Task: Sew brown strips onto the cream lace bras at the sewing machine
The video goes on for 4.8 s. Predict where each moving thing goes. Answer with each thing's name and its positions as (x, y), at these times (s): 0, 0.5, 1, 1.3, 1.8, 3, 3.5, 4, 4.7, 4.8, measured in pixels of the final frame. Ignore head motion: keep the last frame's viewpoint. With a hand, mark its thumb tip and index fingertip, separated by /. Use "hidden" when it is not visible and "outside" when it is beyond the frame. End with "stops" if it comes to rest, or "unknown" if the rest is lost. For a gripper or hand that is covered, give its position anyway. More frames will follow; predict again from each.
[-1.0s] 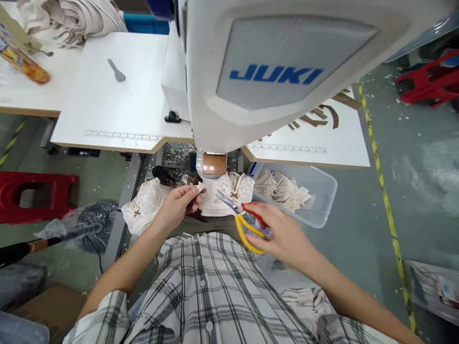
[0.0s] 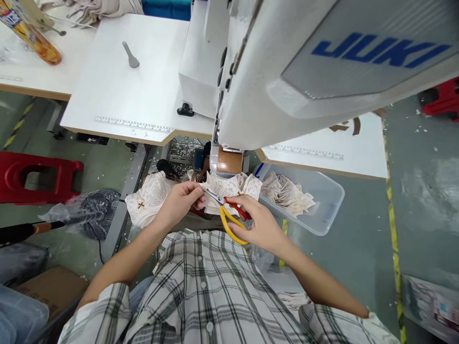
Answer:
red and yellow scissors: (228, 212) (238, 208) (268, 171) (283, 152) (311, 117) stops
cream lace bra: (222, 193) (219, 194) (226, 197) (223, 200) (231, 204) (223, 171) (227, 173) (228, 175) stops
brown fabric strip: hidden hidden hidden (242, 177) (266, 169) hidden hidden (242, 156) (244, 153) (244, 152)
left hand: (208, 188)/(204, 198) (200, 183)/(199, 194) (221, 197)/(214, 214) (208, 197)/(207, 189) (224, 271)/(224, 193) (225, 190)/(224, 159) (225, 187)/(225, 157) (226, 188)/(228, 158) (228, 187)/(221, 149) (229, 188)/(218, 146)
right hand: (229, 223)/(225, 201) (240, 215)/(234, 201) (232, 201)/(224, 189) (240, 183)/(239, 186) (256, 180)/(245, 185) (243, 128)/(241, 133) (244, 129)/(239, 127) (254, 159)/(252, 156) (251, 164)/(248, 165) (252, 165)/(248, 167)

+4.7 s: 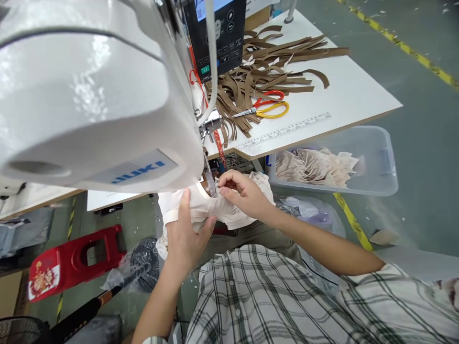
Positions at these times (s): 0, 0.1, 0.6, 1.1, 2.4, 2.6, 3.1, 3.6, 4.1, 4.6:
cream lace bra: (208, 206) (207, 206) (211, 203) (245, 216) (232, 227) (234, 223) (229, 227) (229, 223) (230, 219) (231, 216)
brown fabric strip: (209, 182) (209, 181) (218, 191) (227, 203) (235, 224) (225, 218) (212, 231) (210, 229) (213, 227) (214, 226)
left hand: (211, 216)/(188, 189) (212, 216)/(184, 189) (224, 226)/(192, 198) (225, 243)/(227, 221) (217, 242)/(210, 224) (231, 261)/(238, 253) (228, 261)/(230, 272) (230, 260)/(232, 268) stops
right hand: (219, 189)/(220, 188) (219, 190)/(220, 190) (216, 211)/(219, 199) (240, 223)/(241, 230) (245, 254)/(252, 255) (236, 247)/(245, 249) (237, 254)/(240, 260) (235, 255)/(240, 254) (237, 254)/(244, 257) (239, 252)/(245, 257)

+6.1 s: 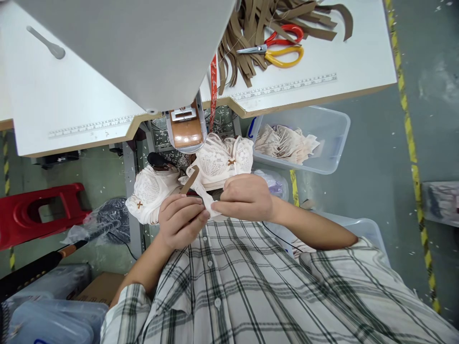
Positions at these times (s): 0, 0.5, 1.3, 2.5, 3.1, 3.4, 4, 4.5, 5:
brown fabric strip: (190, 180) (189, 181) (187, 182) (187, 186) (188, 186) (188, 185) (188, 188) (191, 189) (192, 189)
left hand: (205, 214)/(207, 218) (202, 212)/(205, 215) (201, 210)/(205, 215) (199, 215)/(202, 221) (200, 215)/(201, 220) (200, 214)/(201, 220) (201, 217)/(203, 222) (203, 218)/(204, 223) (202, 220)/(205, 227)
right hand: (214, 205)/(217, 209) (212, 204)/(211, 204) (209, 206)/(208, 205) (210, 201)/(210, 198) (210, 203)/(209, 201) (211, 201)/(208, 203) (212, 208)/(209, 207) (209, 208)/(209, 210) (216, 211)/(214, 210)

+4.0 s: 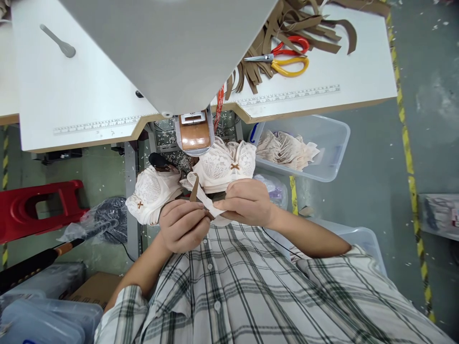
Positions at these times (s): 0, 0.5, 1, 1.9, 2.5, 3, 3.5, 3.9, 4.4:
cream lace bra: (220, 170) (221, 170) (222, 171) (228, 186) (241, 162) (219, 162) stops
cream lace bra: (151, 193) (151, 193) (151, 193) (151, 193) (151, 193) (147, 203) (283, 233) (236, 196) (223, 181)
brown fabric strip: (194, 189) (196, 191) (198, 191) (213, 165) hidden hidden hidden hidden hidden
left hand: (206, 219)/(208, 224) (208, 221)/(209, 226) (207, 222)/(210, 229) (222, 202)/(205, 177) (188, 180)/(192, 170) (125, 219)/(131, 227) (246, 215)/(247, 203) (236, 196)/(228, 204) (179, 174)/(175, 172)
right hand: (217, 211)/(215, 209) (214, 210)/(214, 212) (222, 214)/(220, 212) (237, 181)/(215, 180) (314, 152)/(314, 156) (172, 209)/(170, 206) (296, 215)/(259, 199) (254, 165)/(247, 167) (353, 121)/(349, 124)

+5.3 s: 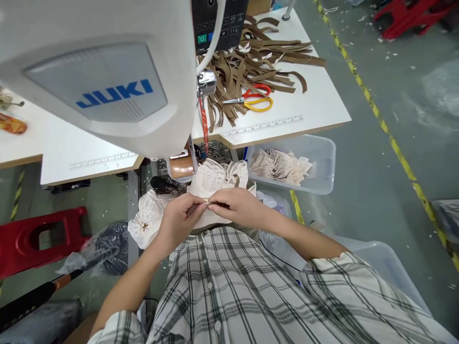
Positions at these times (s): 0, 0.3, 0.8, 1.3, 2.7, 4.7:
cream lace bra: (214, 196) (212, 201) (214, 190) (215, 187) (214, 190) (206, 187)
brown fabric strip: hidden hidden (197, 210) (210, 206) (214, 196) hidden
left hand: (206, 205)/(207, 207) (198, 202)/(203, 201) (193, 209)/(198, 209) (198, 200)/(198, 203) (198, 202)/(199, 199) (175, 179)/(180, 166)
right hand: (210, 206)/(213, 211) (213, 194)/(213, 196) (205, 216)/(202, 222) (204, 207)/(202, 214) (205, 200)/(205, 205) (193, 160)/(183, 156)

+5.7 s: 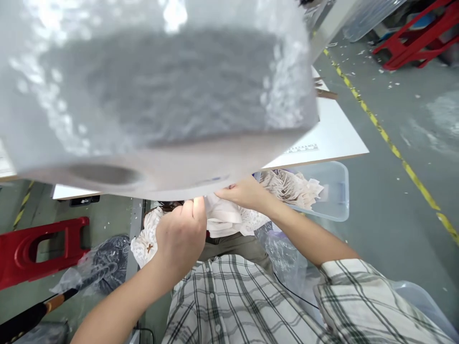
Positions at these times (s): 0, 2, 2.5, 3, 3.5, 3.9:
red and yellow scissors: (269, 128) (269, 128) (269, 128) (269, 128) (266, 126) (282, 143)
cream lace bra: (226, 215) (224, 244) (219, 254) (229, 247) (242, 253) (240, 256)
brown fabric strip: hidden hidden (210, 228) (204, 228) (203, 235) (200, 238)
left hand: (199, 207)/(202, 200) (193, 215)/(191, 216) (194, 229)/(197, 233) (204, 217)/(201, 228) (203, 227)/(200, 224) (203, 226)/(201, 225)
right hand: (213, 185)/(202, 180) (193, 230)/(195, 228) (200, 228)/(196, 218) (208, 220)/(204, 218) (274, 126)/(271, 122) (295, 148)/(291, 139)

